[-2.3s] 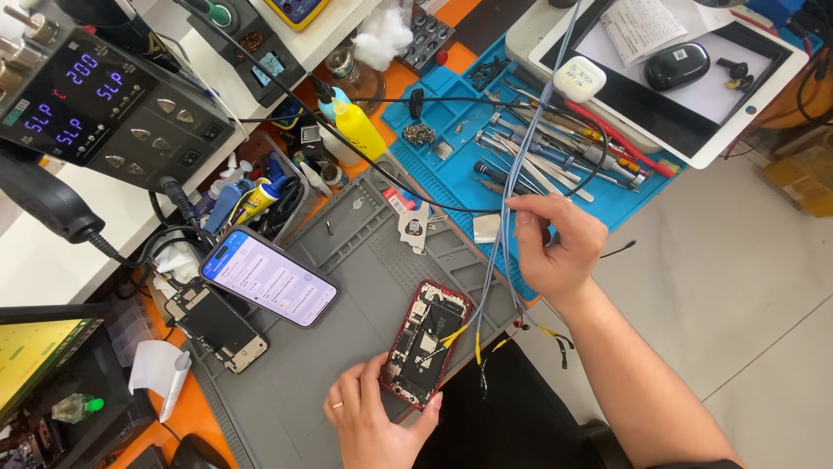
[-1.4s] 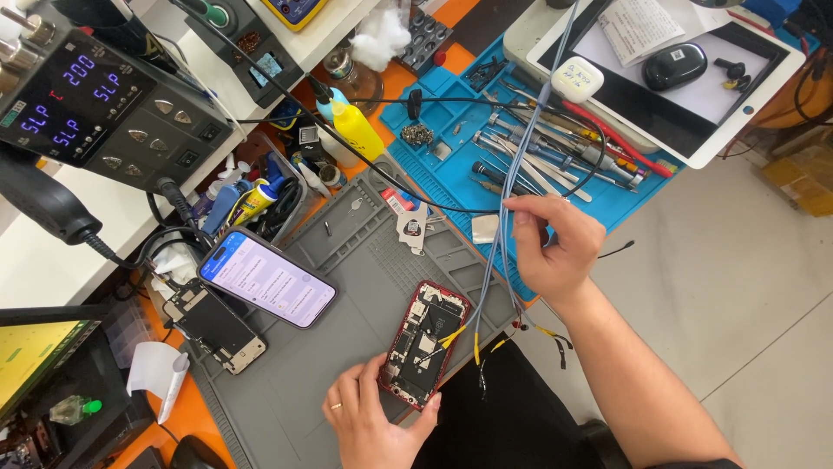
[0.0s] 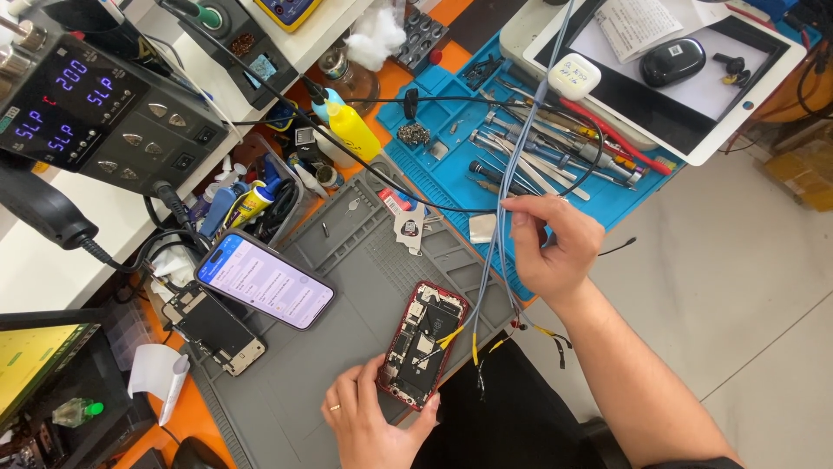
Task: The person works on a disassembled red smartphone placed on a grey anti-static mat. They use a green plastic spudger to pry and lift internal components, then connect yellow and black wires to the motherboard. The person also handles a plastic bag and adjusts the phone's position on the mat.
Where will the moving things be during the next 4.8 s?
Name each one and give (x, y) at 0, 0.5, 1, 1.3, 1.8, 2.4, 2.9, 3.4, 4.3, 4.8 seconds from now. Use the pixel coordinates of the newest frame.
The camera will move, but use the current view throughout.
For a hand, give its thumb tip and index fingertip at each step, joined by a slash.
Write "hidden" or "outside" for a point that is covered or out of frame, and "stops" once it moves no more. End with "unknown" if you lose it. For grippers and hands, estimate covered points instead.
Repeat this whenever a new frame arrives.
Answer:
disassembled red smartphone: (422, 345) (423, 346) (424, 345) (422, 346) (422, 345) (421, 345) (417, 351) (399, 360) (370, 380) (391, 363)
left hand: (434, 396)/(382, 362) (435, 397)/(382, 361) (436, 396)/(382, 361) (435, 397)/(382, 361) (434, 397)/(382, 362) (434, 397)/(382, 361) (430, 405)/(380, 365) (413, 408)/(366, 368) (365, 393)/(347, 391) unknown
right hand: (520, 210)/(506, 205) (518, 210)/(506, 205) (517, 209)/(505, 205) (518, 210)/(505, 205) (517, 210)/(504, 205) (522, 212)/(508, 207) (632, 265)/(615, 261) (739, 259)/(739, 253) unknown

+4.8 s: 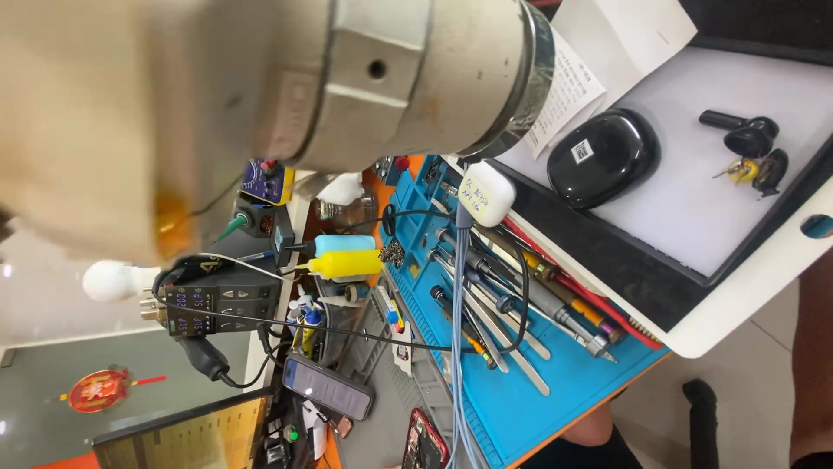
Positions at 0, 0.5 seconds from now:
right hand: (830, 185)/(785, 161) (813, 436)/(815, 346)

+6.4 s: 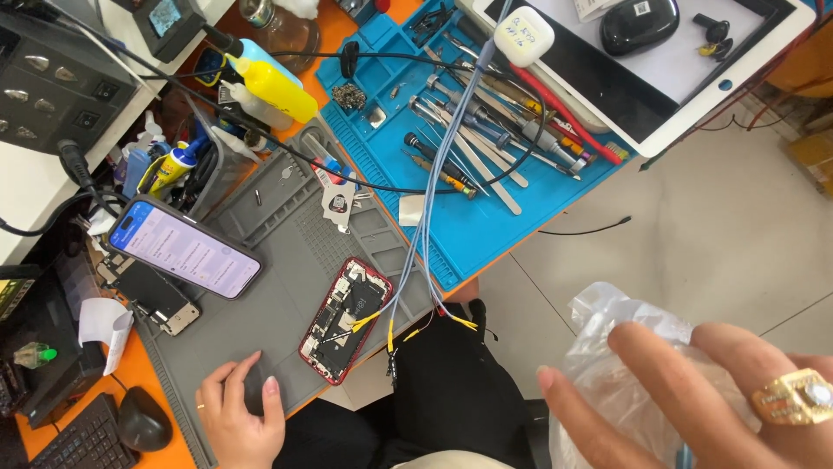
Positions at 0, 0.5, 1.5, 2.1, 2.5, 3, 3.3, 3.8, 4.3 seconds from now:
clear plastic cup in a plastic bag: (638, 384) (651, 286) (656, 187) (619, 212) stops
left hand: (269, 380)/(254, 356) (266, 384)/(254, 363) (245, 388)/(239, 373) (267, 396)/(249, 368) (273, 400)/(243, 370) (261, 401)/(241, 372) stops
right hand: outside/(545, 362) (655, 318)/(624, 249) (635, 212)/(674, 203) (553, 347)/(559, 334) (529, 282)/(528, 274) (495, 347)/(496, 340) (520, 322)/(523, 318) (497, 337)/(499, 331) (509, 327)/(511, 322)

